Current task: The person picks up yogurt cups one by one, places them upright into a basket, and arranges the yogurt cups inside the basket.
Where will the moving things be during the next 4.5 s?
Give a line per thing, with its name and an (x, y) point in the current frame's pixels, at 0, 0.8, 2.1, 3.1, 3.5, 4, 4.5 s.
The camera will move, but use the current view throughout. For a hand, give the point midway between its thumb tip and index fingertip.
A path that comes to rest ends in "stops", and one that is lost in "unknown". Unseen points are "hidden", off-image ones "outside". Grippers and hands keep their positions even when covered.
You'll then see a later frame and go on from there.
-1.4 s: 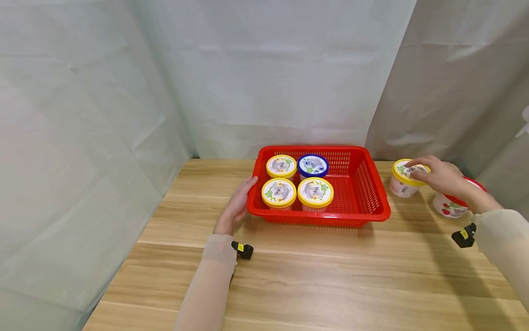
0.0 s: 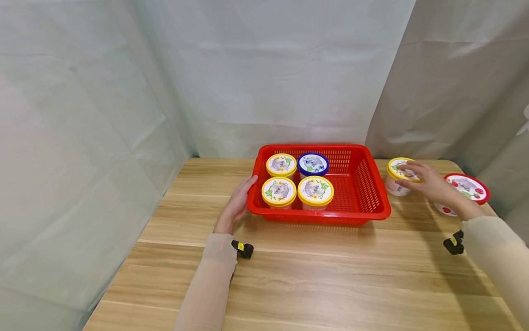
yogurt cup with yellow lid: (403, 177) (402, 177) (401, 166) (393, 145) (386, 140) (371, 140) (363, 143)
right hand: (390, 175) (391, 175) (391, 163) (384, 143) (376, 138) (361, 136) (353, 138)

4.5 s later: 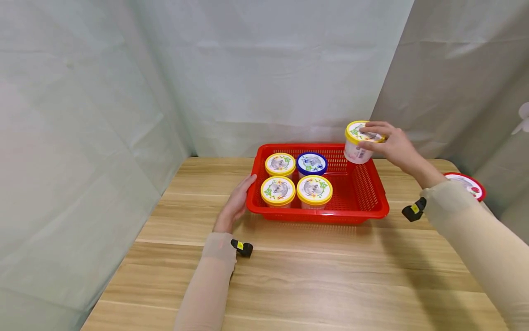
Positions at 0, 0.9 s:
yogurt cup with yellow lid: (361, 143) (351, 149)
right hand: (351, 137) (340, 142)

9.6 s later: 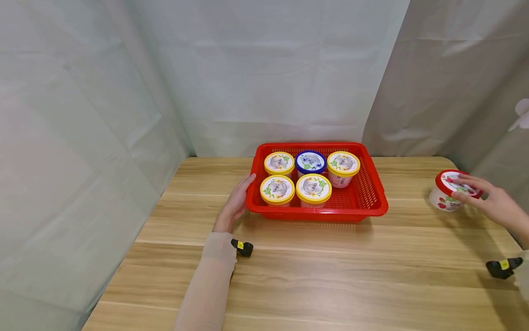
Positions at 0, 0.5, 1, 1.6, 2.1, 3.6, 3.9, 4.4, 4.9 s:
strawberry yogurt cup with red lid: (452, 190) (452, 190) (452, 190) (449, 188) (443, 181) (417, 163) (408, 160) (391, 162) (374, 169)
right hand: (450, 185) (446, 186) (447, 187) (445, 183) (440, 176) (415, 159) (407, 156) (390, 157) (372, 165)

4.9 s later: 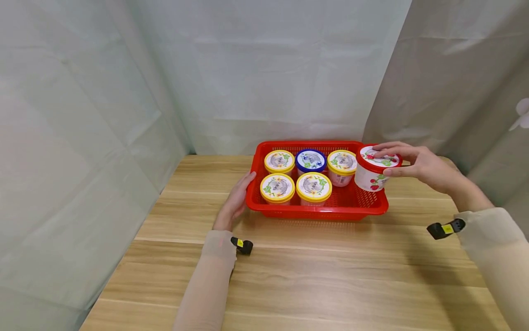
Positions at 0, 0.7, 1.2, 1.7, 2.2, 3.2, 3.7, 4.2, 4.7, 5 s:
strawberry yogurt cup with red lid: (375, 168) (364, 171) (361, 180) (359, 182) (358, 182) (352, 191) stops
right hand: (373, 164) (359, 167) (354, 176) (353, 179) (353, 181) (343, 194) (340, 195) (338, 195) (341, 190) (342, 189)

